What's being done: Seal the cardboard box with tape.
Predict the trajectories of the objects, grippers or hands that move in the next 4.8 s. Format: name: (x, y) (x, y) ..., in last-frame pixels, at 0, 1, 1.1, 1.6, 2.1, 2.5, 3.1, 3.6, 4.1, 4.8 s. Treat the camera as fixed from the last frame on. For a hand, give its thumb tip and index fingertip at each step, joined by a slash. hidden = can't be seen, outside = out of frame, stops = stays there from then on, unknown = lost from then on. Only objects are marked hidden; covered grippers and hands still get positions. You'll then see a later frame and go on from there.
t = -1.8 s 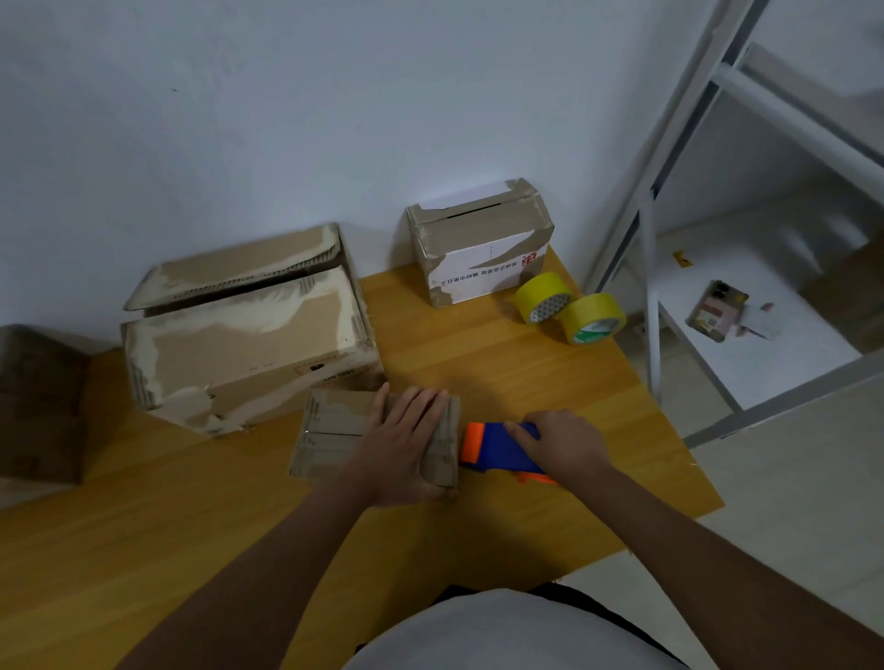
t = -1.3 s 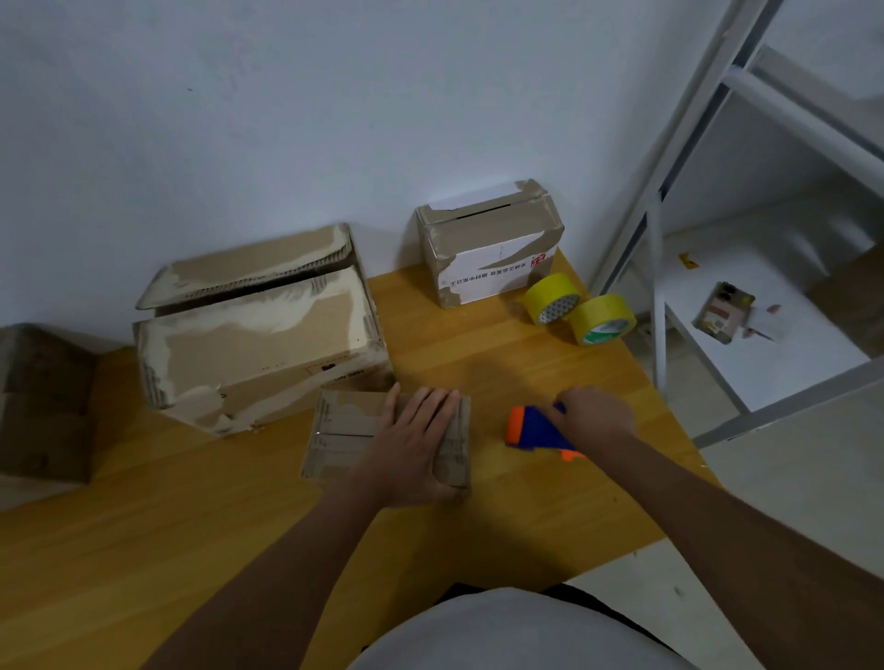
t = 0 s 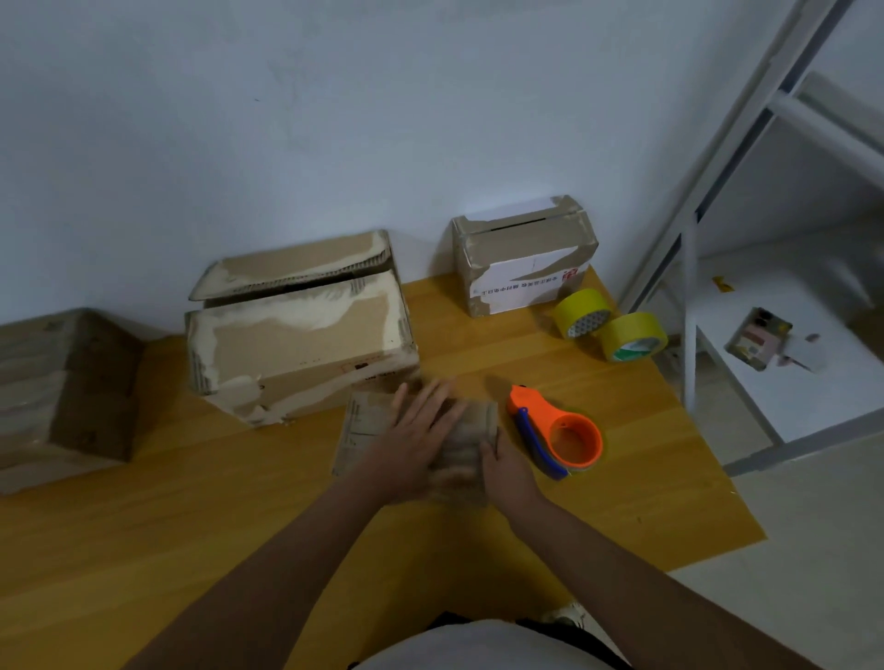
small brown cardboard box: (417, 445) (474, 458) (465, 459) (483, 407) (469, 398) stops
blue and orange tape dispenser: (555, 432) (555, 432) (555, 432) (555, 432) (555, 432) (557, 422) (571, 422) (561, 443) (560, 453) (604, 441)
left hand: (471, 465)/(461, 390) (438, 418)/(412, 368) (439, 464)/(394, 414) (515, 475)/(444, 398) (506, 469)/(465, 398) (499, 462)/(462, 388) (498, 460)/(461, 389) (463, 396)/(483, 421) (470, 426)/(484, 429) (422, 416)/(429, 424)
right hand: (483, 439)/(490, 417) (516, 478)/(517, 449) (514, 483)/(516, 455) (511, 438)/(529, 404) (509, 420)/(509, 397) (538, 459)/(562, 423) (588, 406)/(596, 435) (565, 416)/(578, 438) (566, 417)/(573, 435) (595, 411)/(603, 417)

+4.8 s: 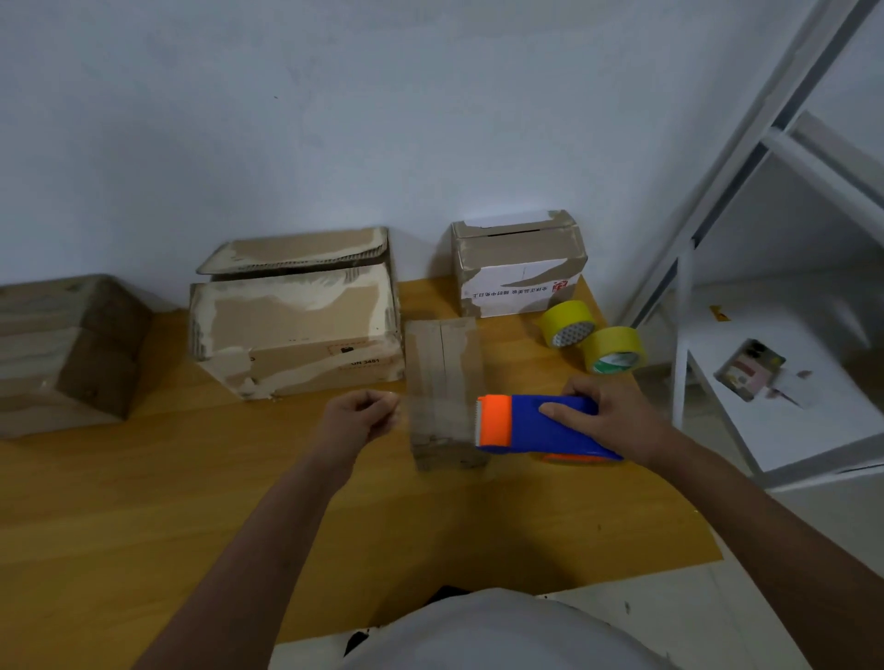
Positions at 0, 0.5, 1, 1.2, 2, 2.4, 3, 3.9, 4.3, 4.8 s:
blue and orange tape dispenser: (544, 426) (547, 425) (580, 427) (584, 428) (587, 417) (574, 417) (571, 416) (570, 420) (573, 426) (589, 424)
left hand: (393, 397)/(400, 405) (396, 420)/(401, 431) (393, 427)/(400, 436) (403, 432)/(406, 449) (391, 430)/(396, 445) (416, 426)/(392, 439) (419, 430)/(399, 440) (475, 466)/(476, 419) (481, 464)/(479, 414) (507, 417)/(510, 400)
right hand: (547, 403)/(559, 412) (544, 393)/(559, 409) (573, 397)/(587, 411) (578, 397)/(589, 411) (582, 391)/(596, 405) (568, 392)/(587, 408) (566, 393)/(588, 413) (564, 394)/(588, 414) (566, 402)/(591, 422) (580, 400)/(602, 421)

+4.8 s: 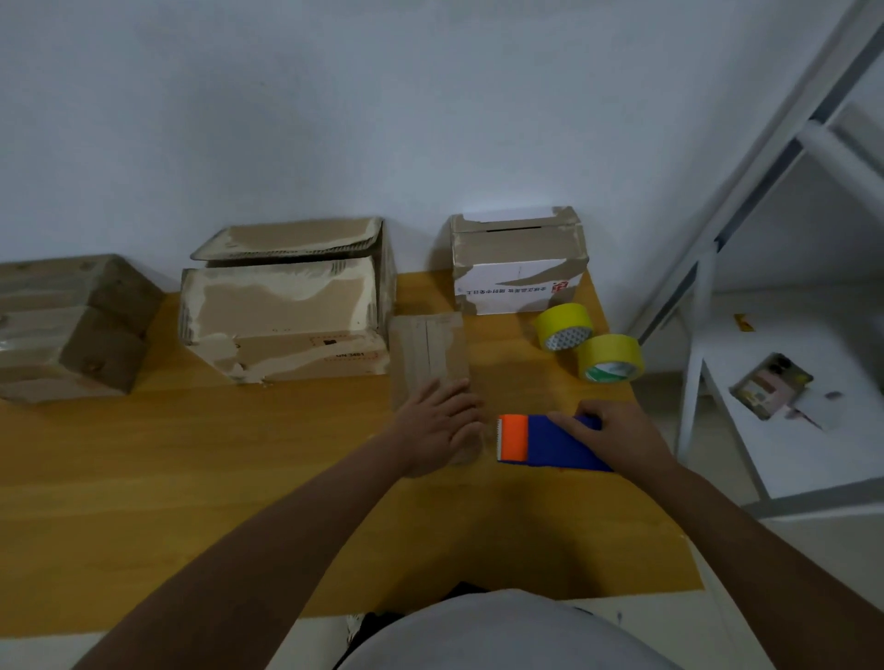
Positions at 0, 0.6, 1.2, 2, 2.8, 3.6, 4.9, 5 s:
blue and orange tape dispenser: (554, 441) (585, 447) (558, 423) stops
left hand: (478, 424)/(488, 405) (472, 427)/(487, 395) (473, 427)/(486, 395) (472, 425)/(487, 395) (472, 427)/(488, 395) (455, 449)/(475, 407) (461, 440)/(459, 389) (461, 442)/(460, 390)
right hand: (553, 413)/(579, 436) (590, 421)/(608, 441) (565, 399)/(590, 428) (490, 446)/(481, 418) (495, 423)/(491, 430) (505, 426)/(508, 431) (471, 406)/(472, 404) (473, 405)/(479, 387)

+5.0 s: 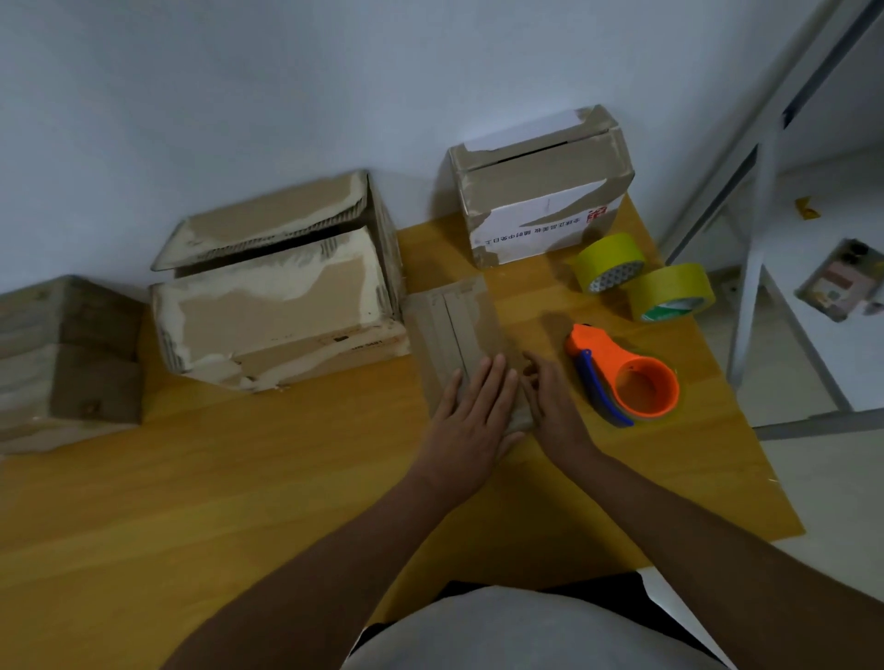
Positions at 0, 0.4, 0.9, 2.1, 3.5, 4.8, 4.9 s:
small brown cardboard box: (466, 356) (465, 360) (464, 361) (442, 376) (448, 367) (457, 377) (457, 380)
left hand: (517, 430)/(505, 371) (518, 430)/(505, 371) (516, 438)/(501, 372) (408, 449)/(415, 461) (430, 466)/(421, 423) (435, 438)/(401, 381) (466, 436)/(412, 374)
right hand: (521, 382)/(523, 358) (532, 408)/(523, 387) (521, 410)/(516, 379) (428, 450)/(422, 390) (429, 445)/(426, 387) (461, 379)/(470, 328) (458, 389)/(468, 342)

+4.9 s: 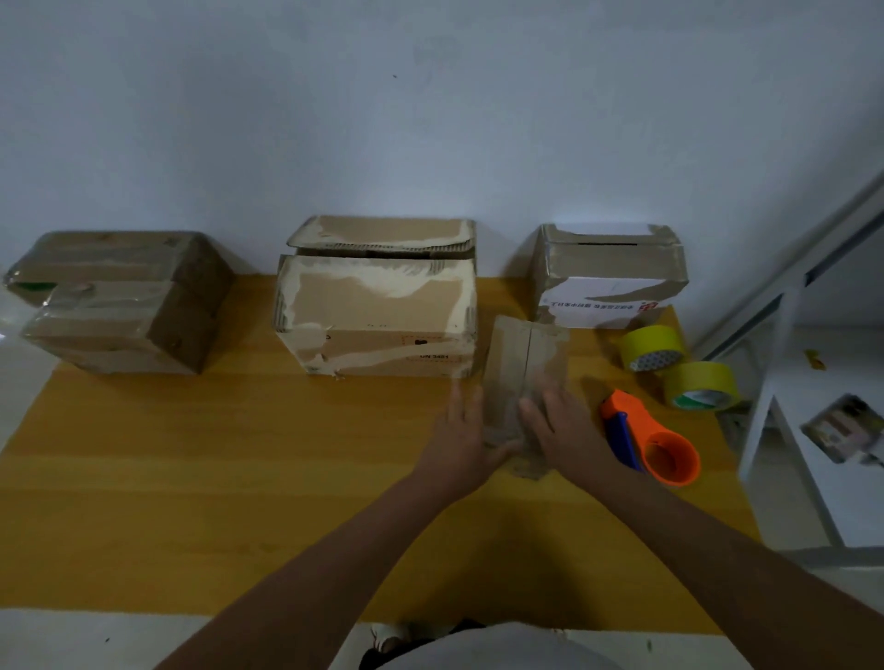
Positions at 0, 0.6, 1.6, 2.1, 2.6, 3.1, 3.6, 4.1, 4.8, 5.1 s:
small brown cardboard box: (525, 395) (516, 448) (530, 389) (537, 372) stops
blue and orange tape dispenser: (648, 439) (648, 439) (648, 439) (650, 439) (651, 436) (664, 436) (626, 431) (622, 440) (634, 440) (658, 448)
left hand: (519, 445)/(479, 385) (446, 440)/(498, 392) (546, 453)/(521, 388) (552, 429)/(522, 366) (554, 428)/(524, 365) (549, 390)/(534, 364) (551, 400)/(562, 400) (544, 414)/(558, 418) (490, 379)/(498, 384) (477, 390)/(477, 400)
right hand: (523, 403)/(535, 370) (563, 413)/(573, 382) (552, 419)/(575, 390) (629, 463)/(648, 439) (658, 460)/(667, 434) (696, 419)/(695, 444) (661, 406)/(661, 427) (651, 415)/(647, 430) (648, 421)/(650, 419) (668, 425)/(669, 423)

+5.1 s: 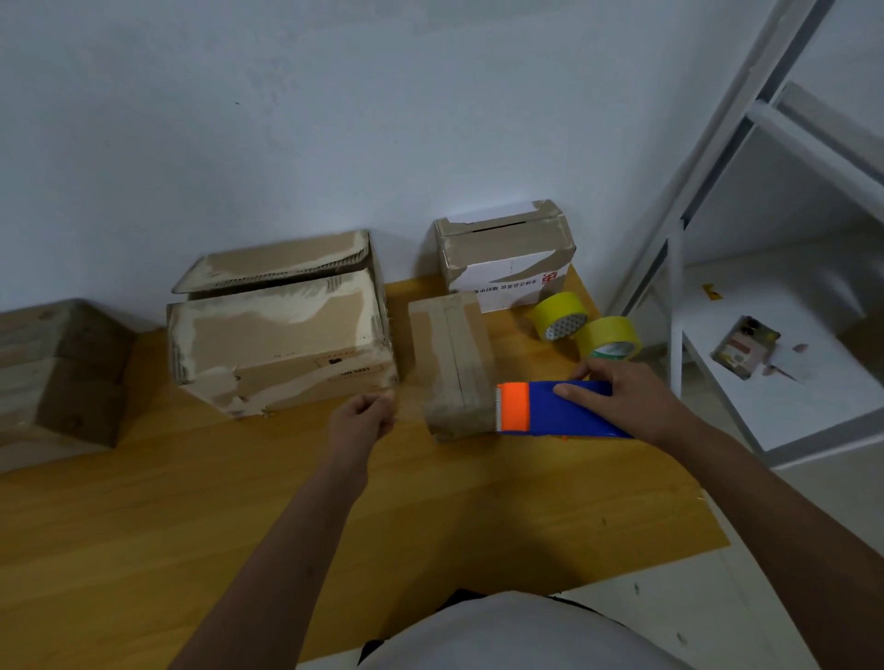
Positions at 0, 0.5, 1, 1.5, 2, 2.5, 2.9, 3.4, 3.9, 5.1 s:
blue and orange tape dispenser: (562, 410) (578, 400) (586, 398) (571, 390) (569, 386) (569, 386) (567, 387) (565, 388) (576, 383) (615, 380)
left hand: (392, 396)/(395, 406) (400, 400)/(400, 411) (411, 411)/(410, 422) (405, 409)/(409, 425) (429, 405)/(415, 421) (430, 407)/(417, 421) (431, 408)/(419, 423) (480, 381)/(482, 340) (501, 374)/(494, 340) (501, 373)/(493, 340)
right hand: (561, 388)/(568, 384) (578, 375)/(588, 384) (579, 374)/(595, 383) (557, 366)/(577, 373) (557, 363)/(576, 369) (561, 365)/(576, 370) (556, 368)/(572, 375) (554, 370)/(573, 376) (570, 378)/(582, 378) (602, 375)/(624, 374)

